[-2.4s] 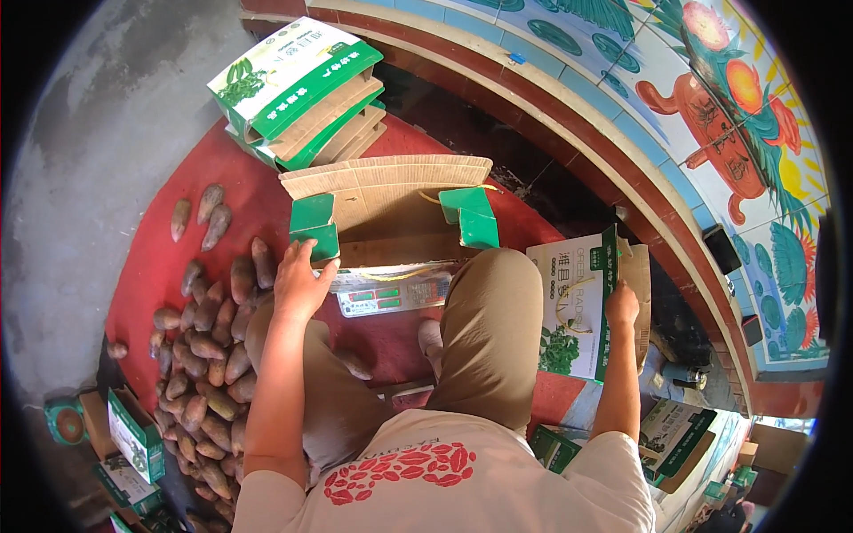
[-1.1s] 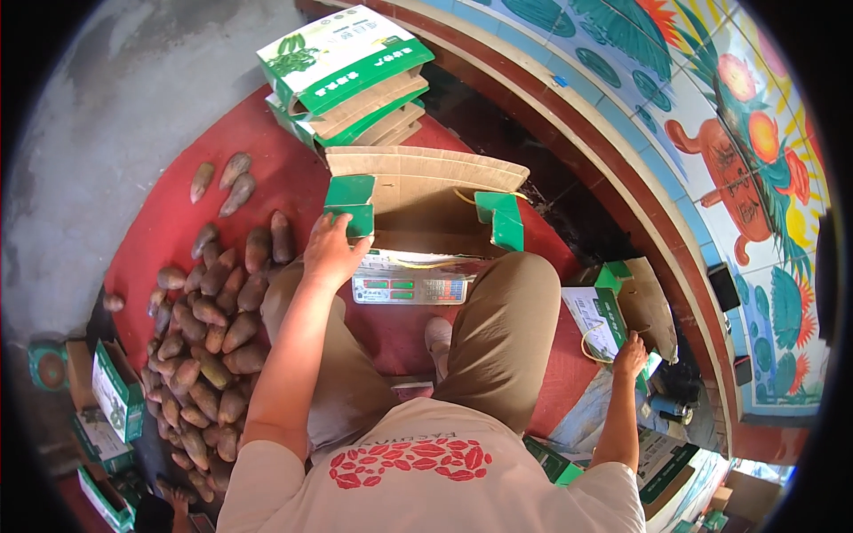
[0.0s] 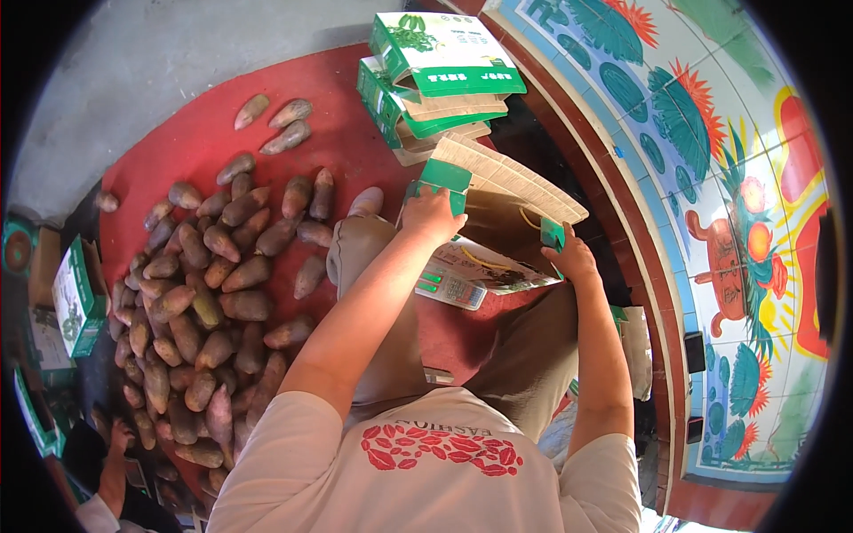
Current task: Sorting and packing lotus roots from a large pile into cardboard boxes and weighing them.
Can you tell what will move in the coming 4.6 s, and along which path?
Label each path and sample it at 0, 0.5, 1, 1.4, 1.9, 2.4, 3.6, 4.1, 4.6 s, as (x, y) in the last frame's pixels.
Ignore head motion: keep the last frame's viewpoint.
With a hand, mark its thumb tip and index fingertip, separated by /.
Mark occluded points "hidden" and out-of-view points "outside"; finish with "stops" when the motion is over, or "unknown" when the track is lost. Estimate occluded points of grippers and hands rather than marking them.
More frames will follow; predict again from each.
left hand: (463, 219)/(444, 191) (463, 215)/(443, 195) (458, 202)/(436, 182) (456, 209)/(434, 195) (416, 195)/(404, 170) (303, 330)/(289, 322) (329, 346)/(318, 331) (361, 333)/(359, 312) (370, 336)/(366, 324)
right hand: (546, 253)/(572, 223) (563, 247)/(568, 218) (578, 238)/(573, 219) (573, 243)/(569, 226) (567, 233)/(570, 217) (542, 230)/(540, 222) (659, 326)/(670, 308) unknown

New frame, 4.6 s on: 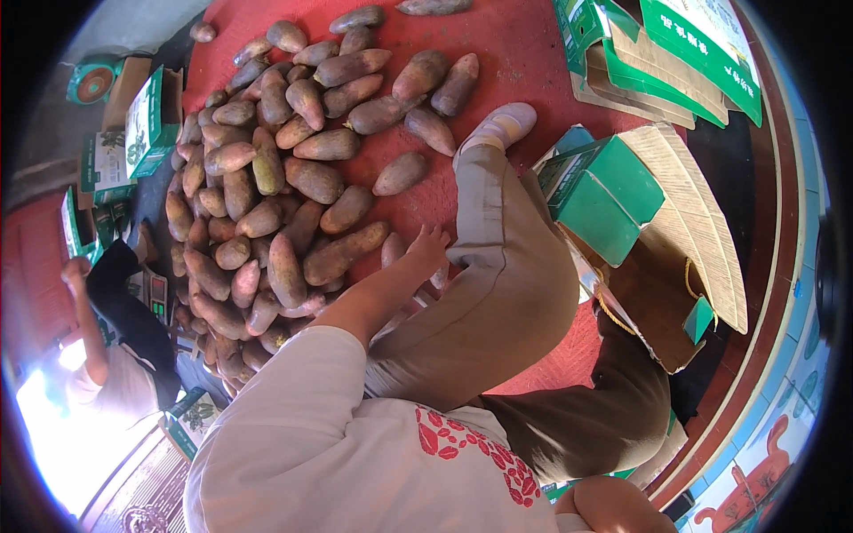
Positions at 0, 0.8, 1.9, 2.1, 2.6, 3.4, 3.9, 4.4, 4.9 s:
open green and white cardboard box: (642, 247) (633, 237) (616, 191) (612, 191) (620, 202) (635, 209) (644, 230) (648, 241) (640, 234)
short brown lotus root: (439, 266) (395, 207) (665, 279) (647, 272) hidden hidden hidden hidden hidden
plump brown lotus root: (395, 253) (395, 253) (395, 253) (395, 253) (395, 253) (395, 253) (404, 280) (410, 279) (396, 287)
left hand: (443, 262)/(446, 246) (398, 229)/(372, 200) (629, 273)/(645, 214) (615, 265)/(636, 215) (610, 249)/(623, 223) (421, 178)/(416, 161) (409, 269)/(419, 253) (406, 263)/(411, 250) (385, 300)/(387, 283)

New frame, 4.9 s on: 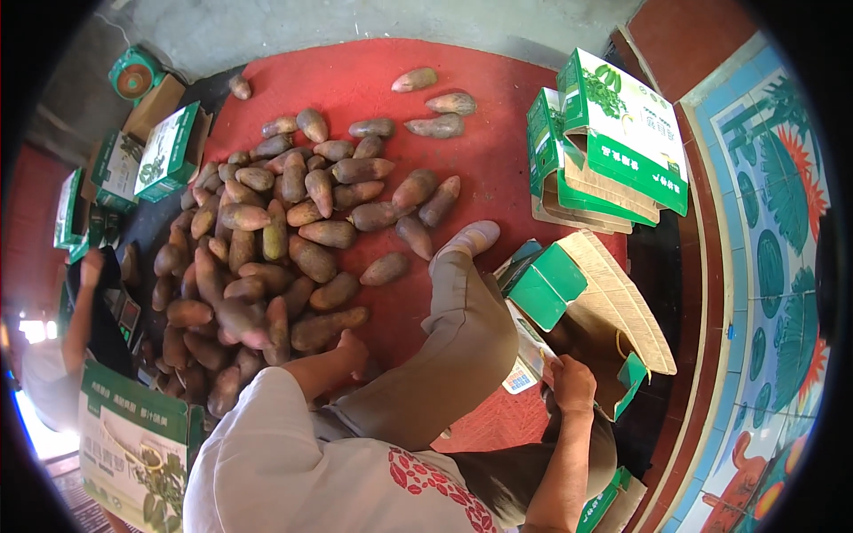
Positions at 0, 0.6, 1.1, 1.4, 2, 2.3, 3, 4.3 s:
plump brown lotus root: (365, 365) (370, 291) (364, 280) (456, 286) (599, 343) hidden hidden hidden
left hand: (354, 376)/(356, 362) (372, 319)/(349, 307) (364, 285)/(340, 280) (430, 279)/(409, 249) (577, 335)/(575, 307) (574, 325)/(577, 308) (376, 299)/(372, 288) (436, 328)/(446, 298)
right hand: (558, 364)/(560, 366) (550, 349)/(553, 350) (553, 344)/(549, 340) (549, 343)/(550, 339) (553, 344)/(550, 342) (550, 345)/(549, 344) (560, 350)/(564, 352) (562, 360)/(562, 358)

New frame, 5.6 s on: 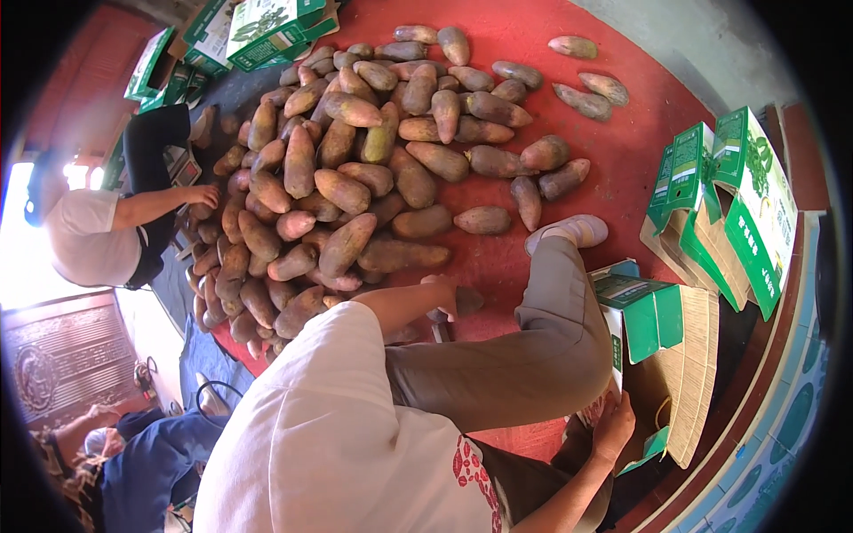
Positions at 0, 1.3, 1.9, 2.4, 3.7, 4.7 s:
large pink-tipped lotus root: (460, 301) (450, 290) (563, 220) (664, 368) hidden hidden
left hand: (453, 321)/(450, 293) (453, 306)/(438, 281) (550, 248)/(541, 198) (641, 386)/(669, 328) (619, 355)/(638, 346) (630, 346)/(639, 339)
right hand: (614, 395)/(620, 390) (612, 387)/(612, 388) (596, 375)/(608, 379) (599, 383)/(605, 379) stops

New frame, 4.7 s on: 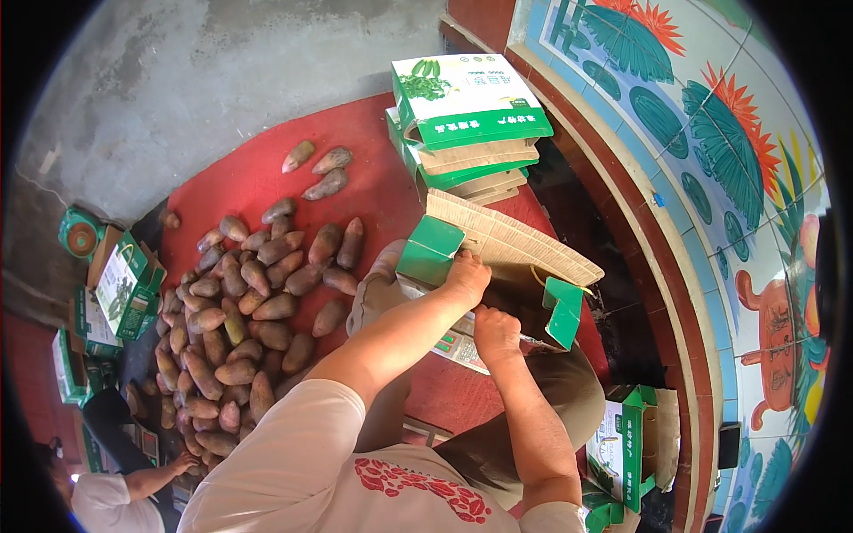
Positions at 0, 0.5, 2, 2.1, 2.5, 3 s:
long reddish-brown lotus root: (261, 396) (261, 396) (265, 393) (266, 392) (274, 384) (289, 385)
left hand: (478, 282)/(480, 272) (487, 263)/(489, 244) (282, 402)/(257, 387) (284, 404)/(257, 386) (297, 400)/(270, 380) (311, 396)/(287, 377)
right hand: (485, 323)/(485, 322) (487, 318)/(487, 319) (495, 317)/(503, 315) unknown

